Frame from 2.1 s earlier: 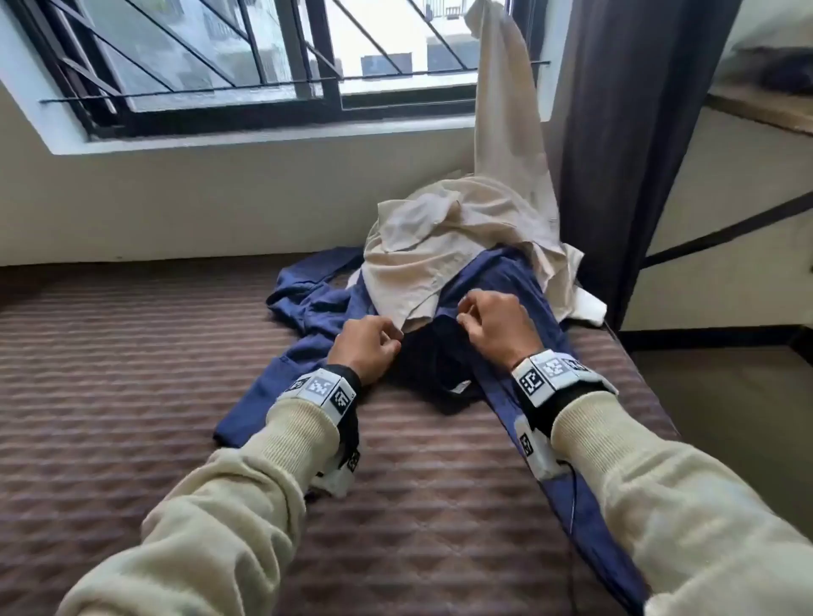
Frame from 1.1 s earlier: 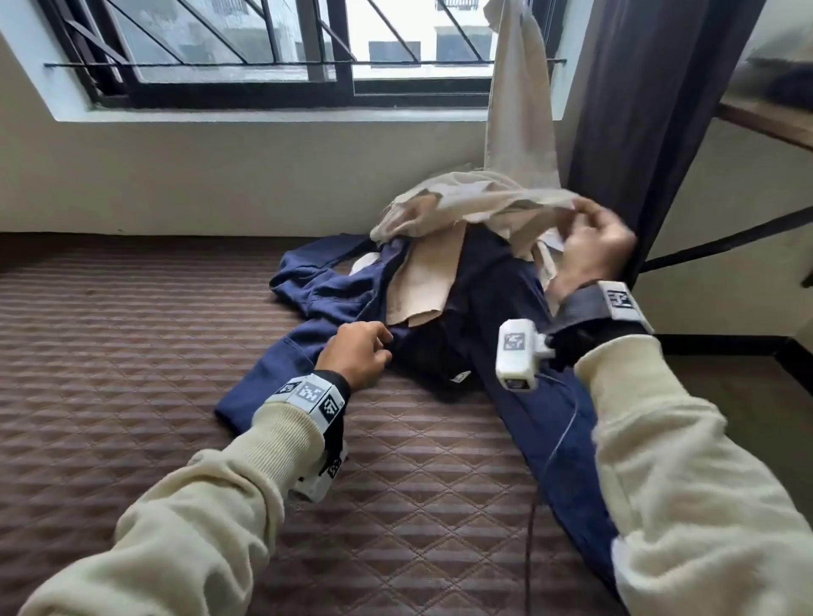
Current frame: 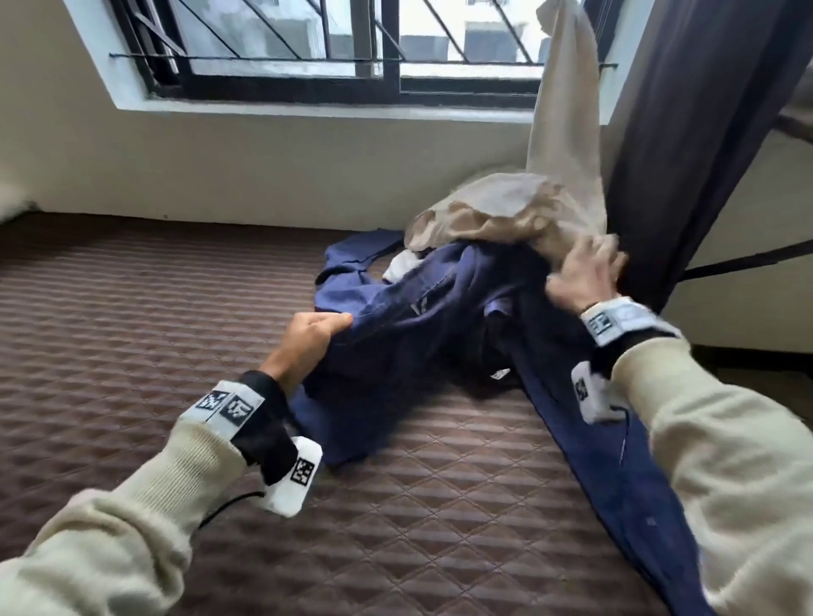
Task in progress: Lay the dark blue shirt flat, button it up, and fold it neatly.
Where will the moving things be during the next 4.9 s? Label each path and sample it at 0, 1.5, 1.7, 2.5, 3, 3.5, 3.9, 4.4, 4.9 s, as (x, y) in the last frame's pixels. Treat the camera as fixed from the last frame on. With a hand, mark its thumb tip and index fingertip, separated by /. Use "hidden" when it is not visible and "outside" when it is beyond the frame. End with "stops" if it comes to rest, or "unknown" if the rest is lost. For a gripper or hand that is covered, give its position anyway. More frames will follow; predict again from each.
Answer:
dark blue shirt: (419, 324) outside outside outside outside outside outside outside outside
beige shirt: (527, 203) (542, 276) stops
left hand: (350, 322)/(356, 335) outside outside/(498, 581) (377, 474)/(358, 451) (360, 426)/(360, 387) (263, 376)/(175, 324) unknown
right hand: (558, 272)/(588, 246) (619, 544)/(615, 501) (604, 541)/(616, 495) outside/(707, 535) outside outside outside outside/(713, 606) outside

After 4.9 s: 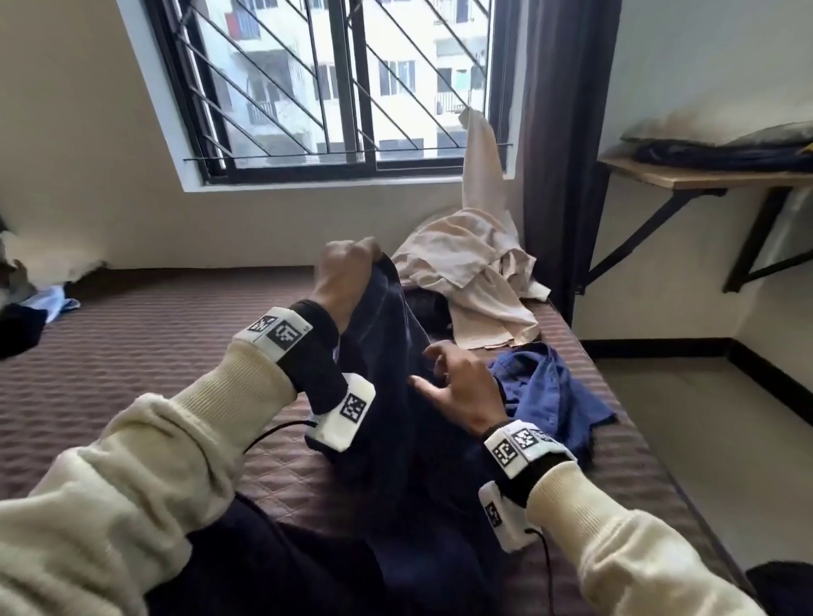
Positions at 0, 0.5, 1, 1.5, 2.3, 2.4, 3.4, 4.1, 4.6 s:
dark blue shirt: (419, 451) (417, 435) (442, 464) (446, 444) (421, 444) (420, 448) (428, 453) (427, 452) (418, 447)
left hand: (378, 246)/(378, 267) (350, 287)/(346, 311) (435, 368)/(464, 357) (422, 397)/(427, 388) (364, 374)/(355, 372) (371, 387)/(360, 387) (324, 362)/(330, 363) (334, 375)/(330, 374) (309, 356)/(310, 357)
right hand: (407, 378)/(424, 354) (484, 336)/(485, 335) (433, 344)/(443, 325) (473, 352)/(472, 321) (443, 337)/(435, 328) (465, 341)/(457, 337) (464, 411)/(475, 392) (502, 360)/(506, 352) (498, 340)/(499, 336)

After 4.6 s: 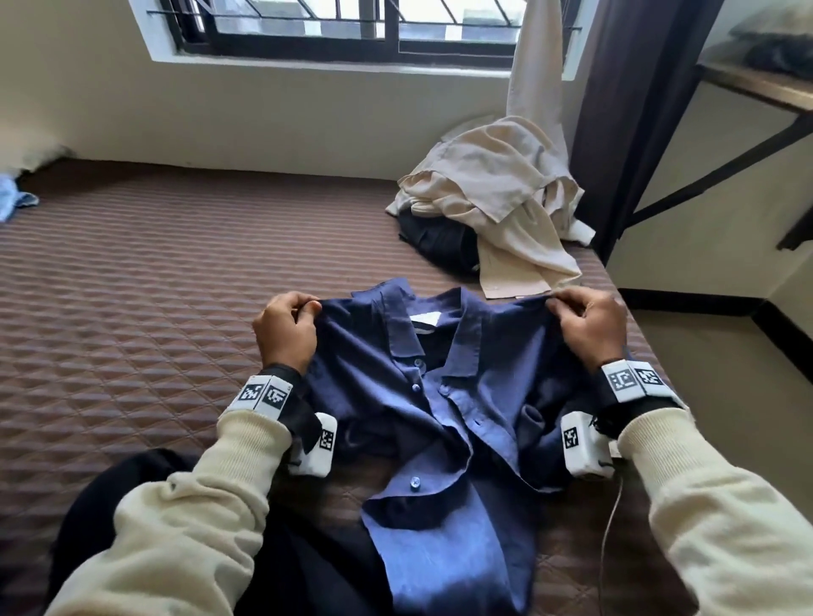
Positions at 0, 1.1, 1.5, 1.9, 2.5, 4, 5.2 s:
dark blue shirt: (438, 419) (460, 238) (551, 335) (490, 393) (464, 371) (462, 393) (451, 398)
left hand: (311, 301)/(312, 301) (347, 65)/(334, 67) outside (355, 229)/(349, 211) (404, 262)/(404, 247) (335, 378)/(321, 384) (369, 367)/(367, 372)
right hand: (548, 300)/(549, 295) (631, 163)/(622, 193) outside (625, 261)/(660, 262) (511, 264)/(520, 260) (483, 406)/(494, 409) (510, 395)/(504, 395)

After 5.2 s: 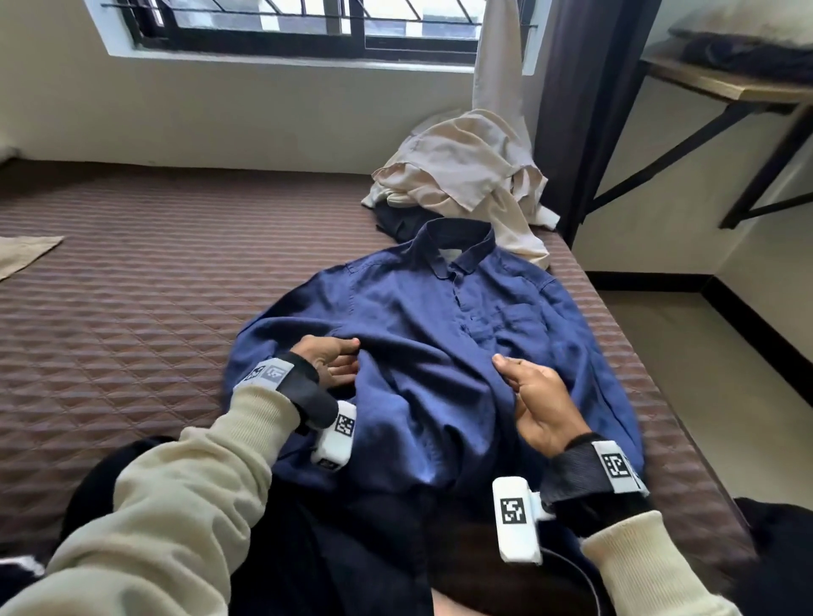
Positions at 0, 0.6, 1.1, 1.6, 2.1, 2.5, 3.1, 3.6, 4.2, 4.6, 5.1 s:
dark blue shirt: (438, 368) (442, 369) (448, 370) (453, 376) (459, 368) (458, 371) (464, 371) (472, 401) (469, 402) (456, 384) (446, 378)
left hand: (358, 347)/(357, 351) (352, 302)/(346, 293) (311, 299)/(293, 298) (499, 358)/(488, 365) (486, 352)/(489, 372) (472, 358)/(476, 364) (478, 393)/(484, 364) (478, 409)/(483, 386) (436, 382)/(429, 394) (331, 337)/(321, 340) (345, 346)/(304, 354)
right hand: (492, 360)/(486, 359) (504, 355)/(502, 366) (500, 396)/(507, 404) (624, 394)/(631, 385) (712, 360)/(740, 338) (562, 390)/(567, 402) (595, 372)/(600, 386) (591, 385)/(602, 378) (621, 392)/(622, 403) (597, 358)/(598, 366) (557, 376)/(586, 371)

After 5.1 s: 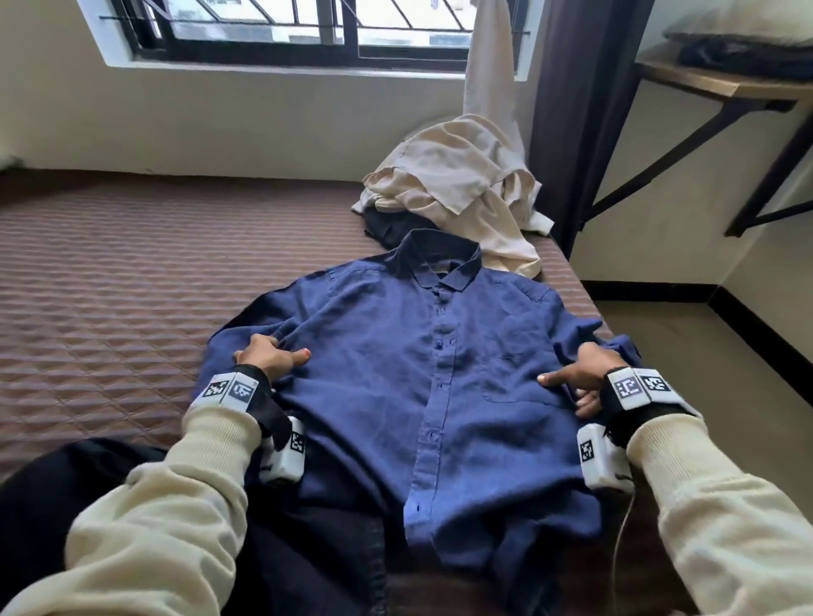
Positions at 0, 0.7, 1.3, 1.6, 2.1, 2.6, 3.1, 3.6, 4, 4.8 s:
dark blue shirt: (426, 387) (425, 394) (435, 409) (447, 404) (444, 398) stops
left hand: (321, 353)/(281, 361) (275, 373)/(247, 360) (356, 334)/(338, 325) (419, 304)/(431, 291) (438, 317)/(442, 310) (442, 310)/(439, 313) (446, 303)/(442, 311) (445, 294)/(439, 318) (441, 311)/(436, 319) (438, 315)/(440, 317)
right hand: (543, 386)/(573, 380) (564, 375)/(597, 375) (524, 350)/(537, 348) (474, 324)/(471, 321) (454, 324)/(454, 315) (444, 308)/(442, 305) (443, 309)/(443, 305) (445, 305)/(446, 309) (449, 311)/(446, 311) (448, 318)/(449, 309)

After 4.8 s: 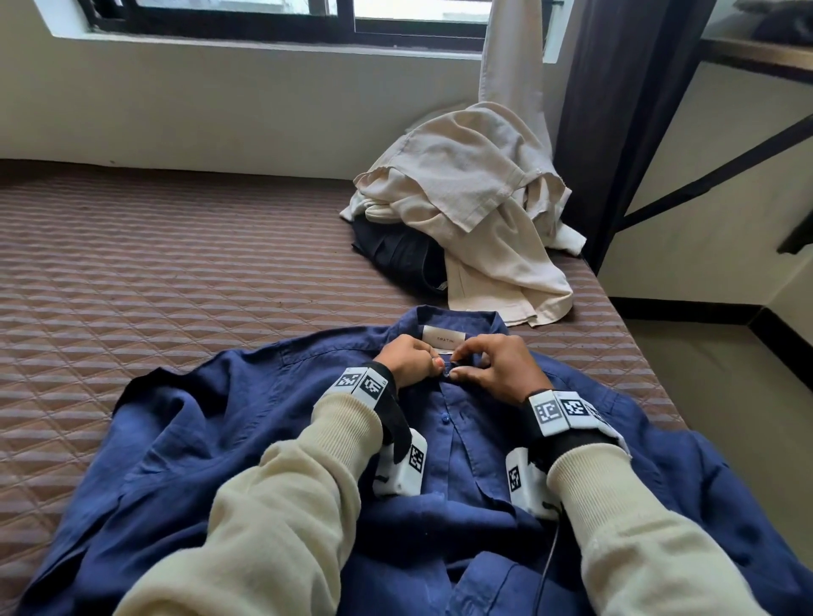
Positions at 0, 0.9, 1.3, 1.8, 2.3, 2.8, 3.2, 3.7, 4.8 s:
dark blue shirt: (445, 489) (450, 499) (453, 497) (445, 498) (455, 505) (453, 511) (446, 511) (444, 512) (432, 450)
left hand: (438, 366)/(440, 373) (456, 413)/(433, 406) (450, 402)/(423, 404) (443, 407)/(428, 412) (438, 408)/(420, 407) (438, 417)/(430, 421) (438, 429)/(431, 445) (313, 355)/(314, 336) (430, 370)/(435, 369)
right hand: (451, 376)/(454, 362) (462, 427)/(478, 402) (454, 415)/(458, 410) (460, 415)/(457, 435) (445, 429)/(453, 436) (453, 422)/(459, 435) (452, 427)/(456, 432) (525, 372)/(530, 360) (435, 376)/(446, 368)

